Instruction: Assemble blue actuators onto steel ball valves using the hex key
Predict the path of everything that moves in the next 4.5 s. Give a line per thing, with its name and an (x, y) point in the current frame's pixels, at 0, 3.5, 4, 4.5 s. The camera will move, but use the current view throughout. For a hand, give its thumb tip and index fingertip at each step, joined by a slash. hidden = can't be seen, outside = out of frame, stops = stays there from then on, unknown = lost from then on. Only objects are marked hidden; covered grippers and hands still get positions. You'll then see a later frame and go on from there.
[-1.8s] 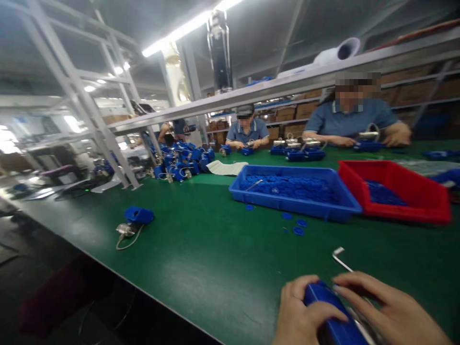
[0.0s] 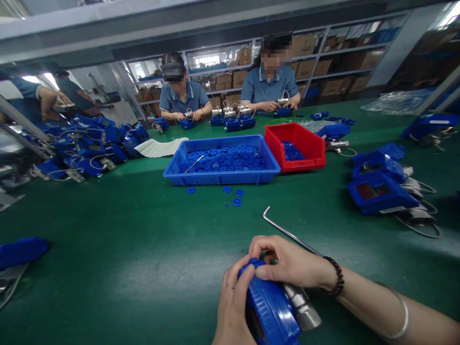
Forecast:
blue actuator with steel ball valve: (275, 305) hidden (361, 222) (361, 222)
blue actuator with steel ball valve: (18, 257) (15, 264) (39, 261) (60, 258)
long steel hex key: (298, 240) hidden hidden (303, 227)
left hand: outside/(252, 268) (9, 281)/outside unknown

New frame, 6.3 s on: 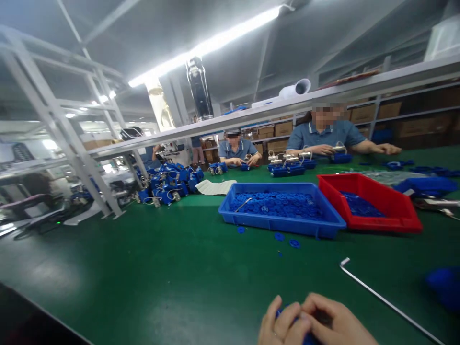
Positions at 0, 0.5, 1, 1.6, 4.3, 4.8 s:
blue actuator with steel ball valve: (298, 331) (305, 335) (312, 340) outside hidden hidden
long steel hex key: (388, 303) (357, 292) (334, 283) (312, 275) hidden hidden

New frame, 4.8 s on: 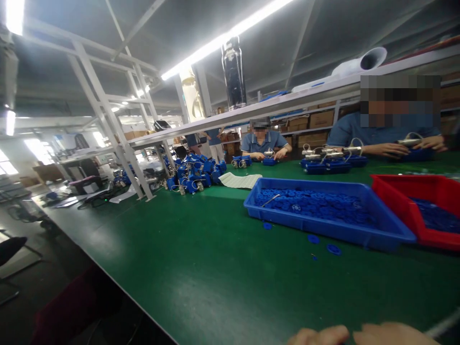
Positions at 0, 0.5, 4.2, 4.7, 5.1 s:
long steel hex key: hidden outside (326, 268) outside outside

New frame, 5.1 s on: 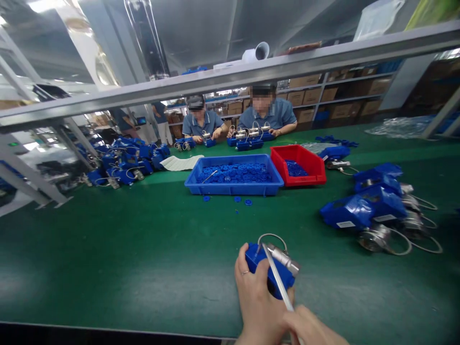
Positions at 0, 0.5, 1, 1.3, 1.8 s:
long steel hex key: (304, 262) (303, 247) (285, 238) stops
small blue plastic plug: (236, 212) (236, 212) (236, 212) (238, 214) (252, 240)
left hand: (277, 284)/(268, 264) (276, 298)/(270, 265) (284, 302)/(265, 270) (284, 317)/(267, 269) (275, 311)/(267, 269)

